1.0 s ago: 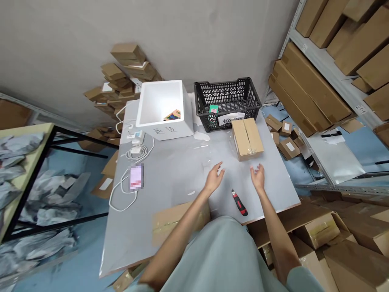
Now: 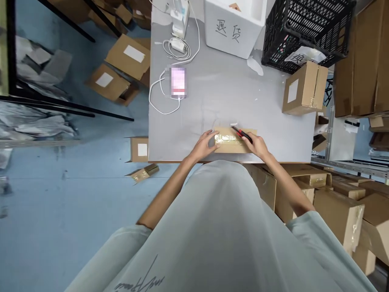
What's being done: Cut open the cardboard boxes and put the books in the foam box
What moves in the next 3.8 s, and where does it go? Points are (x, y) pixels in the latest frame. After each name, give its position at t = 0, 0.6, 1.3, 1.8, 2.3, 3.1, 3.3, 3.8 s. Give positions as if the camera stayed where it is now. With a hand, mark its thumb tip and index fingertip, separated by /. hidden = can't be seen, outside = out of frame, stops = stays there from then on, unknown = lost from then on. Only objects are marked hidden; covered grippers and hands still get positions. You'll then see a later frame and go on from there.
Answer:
long taped cardboard box: (233, 140) (233, 143) (234, 142) (236, 142) (243, 138) (240, 141) stops
red and black utility knife: (243, 134) (225, 144) (222, 143) (260, 143) (280, 144) (266, 142) (266, 142) (272, 142)
left hand: (218, 145)/(218, 133) (219, 148)/(219, 134) (219, 148)/(219, 134) (219, 147)/(215, 134) (236, 152)/(233, 130) (244, 157)/(246, 133) stops
right hand: (243, 137)/(243, 138) (229, 146)/(233, 143) (229, 145)/(227, 143) (261, 145)/(258, 144) (274, 147)/(273, 147) (261, 145)/(254, 140) (261, 145)/(254, 141) (268, 144)/(260, 143)

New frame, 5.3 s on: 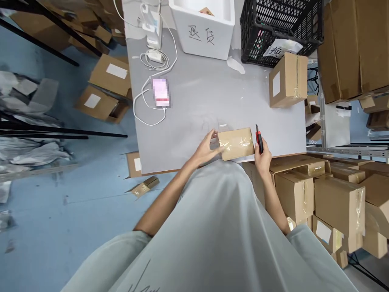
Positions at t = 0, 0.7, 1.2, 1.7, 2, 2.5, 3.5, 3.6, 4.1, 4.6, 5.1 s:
red and black utility knife: (259, 140) (226, 156) (222, 154) (222, 160) (229, 172) (254, 156) (253, 149) (253, 150) (255, 159) (252, 147) (254, 152)
left hand: (226, 152)/(216, 128) (222, 139)/(222, 135) (221, 140)/(222, 135) (220, 140)/(223, 135) (219, 140)/(223, 134) (245, 160)/(251, 147) stops
right hand: (257, 144)/(259, 134) (225, 163)/(227, 150) (222, 164)/(226, 150) (226, 172)/(227, 158) (233, 182)/(234, 167) (253, 163)/(256, 151) (253, 163)/(255, 146) (254, 164)/(256, 147) (258, 176)/(258, 160) (252, 161)/(254, 146) (255, 167)/(255, 151)

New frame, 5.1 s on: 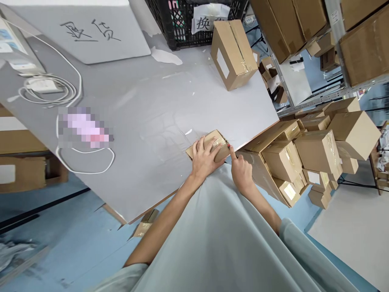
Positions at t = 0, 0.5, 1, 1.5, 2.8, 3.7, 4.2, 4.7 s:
long taped cardboard box: (208, 148) (209, 148) (219, 138) (193, 147) (191, 148) (205, 149) (209, 149) (198, 148)
red and black utility knife: (229, 147) (248, 145) (240, 125) (218, 132) (182, 155) (191, 155) (229, 146) (242, 134)
left hand: (224, 158)/(223, 145) (223, 158)/(217, 135) (214, 158)/(198, 129) (187, 167)/(172, 156) (177, 169)/(177, 171) (186, 164)/(185, 168) (190, 163)/(188, 167) (182, 165)/(180, 170)
right hand: (237, 160)/(230, 144) (245, 150)/(246, 147) (236, 128)/(236, 131) (217, 137)/(218, 136) (184, 158)/(186, 153) (203, 154)/(198, 154) (239, 146)/(232, 146) (243, 135)/(243, 138)

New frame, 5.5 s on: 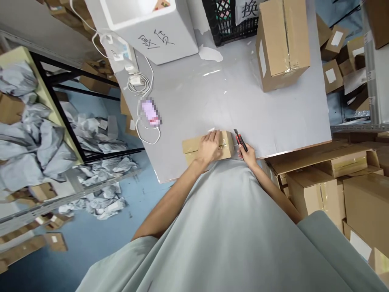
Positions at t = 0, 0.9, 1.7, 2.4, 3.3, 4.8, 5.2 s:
long taped cardboard box: (208, 148) (213, 146) (213, 148) (214, 148) (214, 145) (217, 146) (216, 147)
red and black utility knife: (241, 141) (227, 134) (213, 166) (209, 164) (246, 160) (246, 162) (256, 138)
left hand: (216, 147)/(220, 129) (201, 154)/(197, 135) (197, 150)/(197, 143) (198, 149)/(197, 144) (227, 154)/(230, 141) (232, 158)/(234, 146) (212, 155)/(199, 136)
right hand: (238, 142)/(238, 146) (226, 139)/(228, 133) (211, 172)/(213, 158) (209, 172)/(211, 158) (242, 170)/(248, 155) (247, 175)/(252, 161) (250, 145)/(252, 145)

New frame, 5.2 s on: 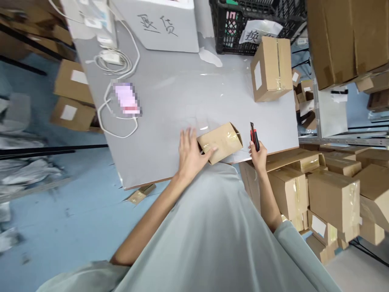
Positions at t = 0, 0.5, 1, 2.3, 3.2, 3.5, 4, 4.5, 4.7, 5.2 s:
long taped cardboard box: (220, 143) (210, 142) hidden (199, 145) (199, 138) stops
red and black utility knife: (255, 137) (234, 132) (230, 133) hidden (241, 146) stops
left hand: (217, 149)/(202, 131) (196, 146)/(196, 145) unknown
right hand: (252, 141)/(249, 144) (231, 137)/(229, 135) (226, 137)/(226, 137) (219, 132)/(219, 125) (216, 140)/(213, 126) (235, 139)/(235, 130) (226, 139)/(220, 136) (225, 142)/(222, 138) (223, 144)/(221, 140) (221, 145)/(218, 140)

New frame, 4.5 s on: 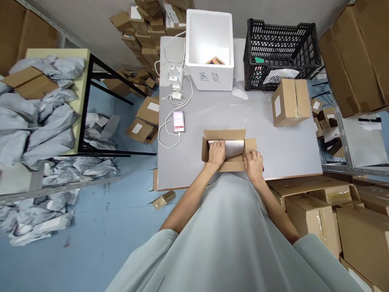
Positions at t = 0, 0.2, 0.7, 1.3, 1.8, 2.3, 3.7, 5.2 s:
long taped cardboard box: (227, 151) (227, 152) (226, 153) hidden hidden (189, 150) stops
magenta book: (229, 148) (229, 149) (230, 151) (221, 150) (220, 146) (229, 148) (225, 157) (227, 151)
translucent white wrapping sleeve: (229, 148) (229, 149) (230, 151) (220, 149) (218, 146) (221, 148) (223, 156) (219, 152)
left hand: (224, 152)/(225, 142) (223, 152)/(224, 143) (222, 153)/(226, 152) (208, 151)/(209, 147) (208, 152)/(206, 148) (207, 154)/(216, 150) unknown
right hand: (246, 158)/(244, 155) (244, 160)/(242, 157) (243, 160)/(240, 156) (230, 150)/(231, 148) (236, 149)/(235, 152) (213, 169)/(205, 152) (237, 157)/(235, 154) (221, 166)/(215, 163)

